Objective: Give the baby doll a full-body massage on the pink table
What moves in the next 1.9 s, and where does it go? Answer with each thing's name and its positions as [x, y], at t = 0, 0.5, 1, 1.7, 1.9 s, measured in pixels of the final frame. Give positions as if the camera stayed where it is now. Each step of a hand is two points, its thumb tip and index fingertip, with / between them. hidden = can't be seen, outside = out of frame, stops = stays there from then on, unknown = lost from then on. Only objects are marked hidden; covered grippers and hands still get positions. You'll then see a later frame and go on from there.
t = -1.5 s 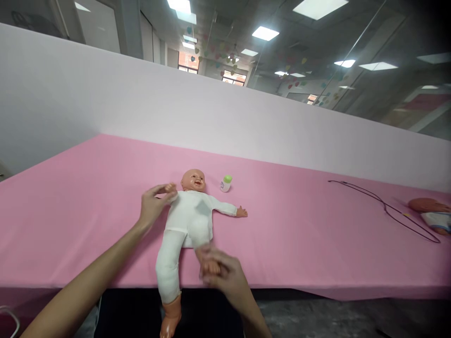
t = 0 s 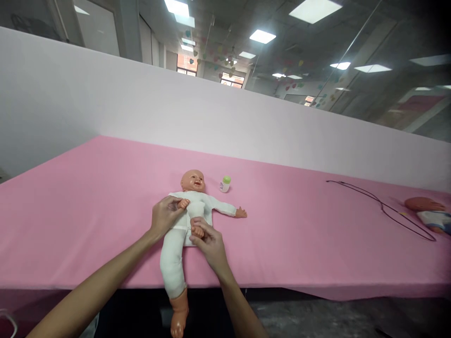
left hand: [187, 205]/[186, 202] [153, 185]/[148, 189] [179, 199]/[176, 197] [187, 205]/[185, 205] [172, 195]/[168, 193]
right hand: [190, 236]/[192, 228] outside/[190, 314] [187, 262]/[188, 251] [189, 231]/[189, 223] [194, 284]/[194, 265]

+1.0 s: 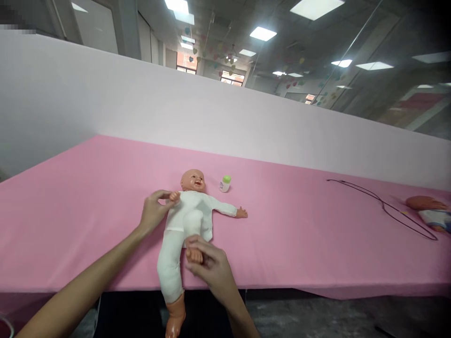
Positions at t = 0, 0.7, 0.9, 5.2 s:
left hand: [177, 199]/[175, 197] [185, 206]/[183, 205] [170, 195]/[166, 194] [176, 191]/[178, 196]
right hand: [185, 265]/[186, 253] [187, 233]/[188, 224] [192, 287]/[192, 267] [197, 200]/[200, 186]

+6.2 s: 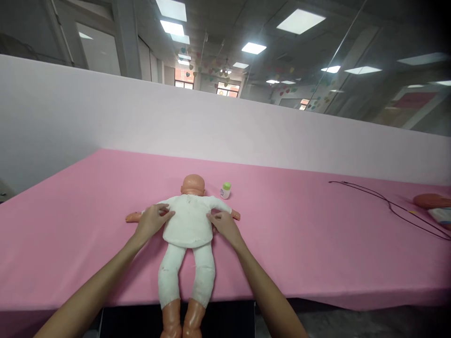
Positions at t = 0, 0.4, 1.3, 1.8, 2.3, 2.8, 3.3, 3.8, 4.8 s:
left hand: [174, 210]/[170, 208] [187, 213]/[185, 204] [211, 179]/[224, 182] [210, 196]/[206, 184] [196, 199]/[207, 200] [182, 206]/[186, 211] [189, 212]/[186, 223] unknown
right hand: [206, 212]/[210, 224] [194, 214]/[199, 202] [222, 190]/[220, 183] [180, 209]/[191, 183] [189, 199]/[190, 184] [198, 203]/[195, 208] [193, 212]/[192, 221] [195, 222]/[192, 227] [196, 237]/[191, 238]

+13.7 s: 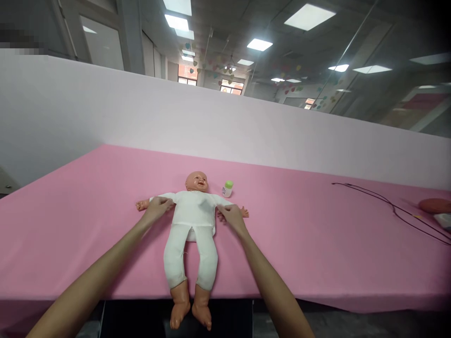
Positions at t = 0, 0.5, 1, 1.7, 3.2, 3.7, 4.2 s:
left hand: [175, 200]/[177, 202] [170, 199]/[169, 192] [211, 177]/[220, 178] unknown
right hand: [217, 201]/[215, 209] [224, 207]/[228, 199] [229, 185]/[227, 179] [215, 185]/[214, 175] unknown

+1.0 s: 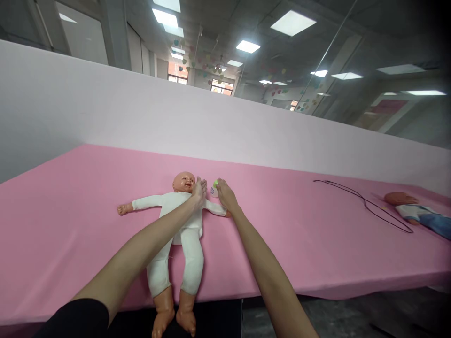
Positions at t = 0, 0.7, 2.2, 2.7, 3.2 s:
right hand: [217, 185]/[216, 179] [202, 185]/[201, 175] unknown

